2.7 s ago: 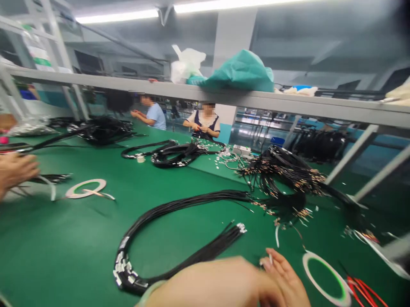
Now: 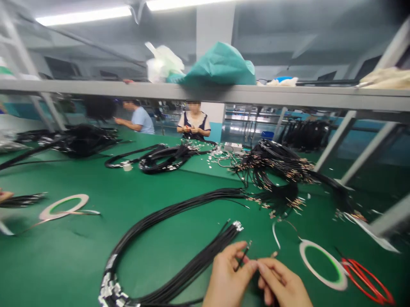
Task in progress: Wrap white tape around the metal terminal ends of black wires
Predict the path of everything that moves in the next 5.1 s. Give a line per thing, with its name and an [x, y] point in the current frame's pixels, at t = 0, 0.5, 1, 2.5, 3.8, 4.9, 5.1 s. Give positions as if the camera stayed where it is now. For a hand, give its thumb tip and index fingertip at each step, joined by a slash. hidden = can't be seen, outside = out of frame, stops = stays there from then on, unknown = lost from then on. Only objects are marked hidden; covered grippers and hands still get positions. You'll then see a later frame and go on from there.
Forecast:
black wire with metal terminal: [243, 255] [256, 255] [257, 262] [258, 261] [257, 257] [255, 253] [257, 256]
strip of white-backed tape: [275, 253] [282, 249] [280, 250] [280, 251] [280, 251] [278, 243] [276, 245]
left hand: [255, 263]/[250, 248] [256, 263]/[259, 254] [257, 271]/[260, 262] [260, 267]/[261, 262] [258, 259]/[255, 258] [260, 258]/[255, 253] [258, 263]/[254, 249]
right hand: [262, 263]/[258, 267] [269, 263]/[263, 269] [267, 263]/[264, 276] [265, 261]/[263, 270] [263, 263]/[261, 267] [269, 268]/[265, 267] [270, 261]/[267, 265]

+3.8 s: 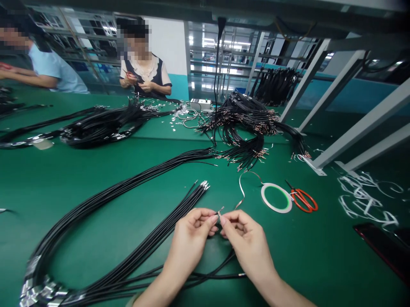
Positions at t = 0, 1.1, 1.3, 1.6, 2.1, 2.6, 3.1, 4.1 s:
left hand: [219, 216]/[217, 215] [219, 216]/[217, 211] [218, 220]/[216, 208] [218, 225]/[220, 214] [219, 227]/[225, 215] [218, 228]/[225, 215] [218, 229]/[225, 214] [222, 216]/[220, 219]
right hand: [223, 220]/[221, 223] [228, 223]/[224, 223] [229, 216]/[227, 220] [226, 219]/[227, 225] [226, 218]/[229, 226] [226, 218]/[230, 225] [226, 218]/[230, 226] [221, 221]/[222, 226]

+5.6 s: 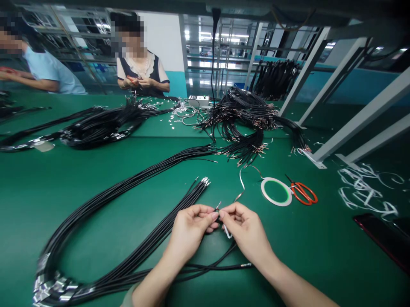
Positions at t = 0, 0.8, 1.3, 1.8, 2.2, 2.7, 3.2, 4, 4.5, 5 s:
black wire with metal terminal: [216, 210] [217, 211] [216, 213] [218, 211] [216, 212] [216, 214] [215, 214] [217, 219] [222, 216] [222, 216]
strip of white-backed tape: [238, 197] [238, 196] [235, 197] [236, 198] [236, 198] [234, 198] [232, 198] [226, 199] [231, 198] [230, 200]
left hand: [221, 214]/[216, 214] [220, 214]/[221, 219] [219, 213]/[222, 221] [222, 213]/[218, 216] [220, 212]/[217, 224] [219, 215]/[219, 226] [219, 216]/[218, 225] [220, 221]/[219, 227] [223, 218]/[224, 230] [224, 221]/[224, 223]
right hand: [221, 212]/[221, 218] [222, 212]/[220, 216] [222, 212]/[220, 216] [222, 210]/[222, 216] [221, 212]/[220, 216] [222, 213]/[219, 216] [222, 212]/[220, 217] [222, 213]/[222, 218] [231, 199]/[230, 204] [228, 204]/[230, 197]

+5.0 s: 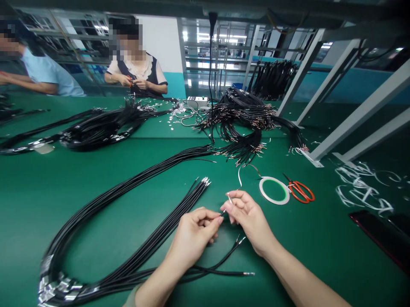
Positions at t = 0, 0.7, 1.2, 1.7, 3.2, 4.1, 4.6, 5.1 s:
black wire with metal terminal: [221, 215] [214, 265] [214, 265] [214, 265] hidden hidden hidden hidden
black wire with metal terminal: hidden hidden hidden hidden hidden [203, 195] [219, 211] [217, 214]
strip of white-backed tape: [229, 200] [229, 199] [219, 211] [220, 211] [223, 202] [236, 212] [232, 212] [234, 209]
left hand: [224, 220]/[223, 221] [227, 245]/[233, 245] [217, 213]/[211, 204] [217, 213]/[215, 207] [217, 216]/[222, 216] [197, 205]/[199, 207] [216, 215]/[221, 214] [218, 218]/[222, 218]
right hand: [227, 203]/[229, 197] [227, 205]/[225, 205] [222, 213]/[217, 209] [221, 215]/[217, 194] [221, 221]/[211, 207] [232, 196]/[226, 201] [227, 202]/[229, 195] [224, 209]/[227, 199]

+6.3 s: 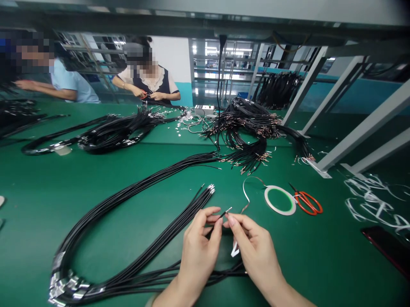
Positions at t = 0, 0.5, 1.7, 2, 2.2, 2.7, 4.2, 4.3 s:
left hand: [220, 222]/[219, 211] [221, 223]/[222, 214] [223, 223]/[228, 211] [224, 221]/[227, 211] [224, 221]/[225, 210] [224, 225]/[225, 213] [225, 225]/[230, 212] [225, 225]/[230, 213]
right hand: [233, 221]/[224, 216] [232, 219]/[224, 218] [231, 218]/[223, 218] [230, 217]/[226, 213] [229, 220]/[227, 225] [231, 218]/[229, 225] stops

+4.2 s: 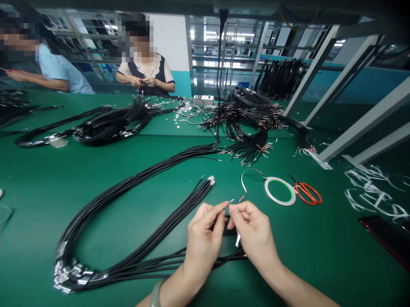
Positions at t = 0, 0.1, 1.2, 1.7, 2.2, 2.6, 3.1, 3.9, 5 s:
left hand: [224, 215]/[229, 203] [224, 215]/[229, 203] [224, 202]/[224, 202] [224, 207]/[227, 202] stops

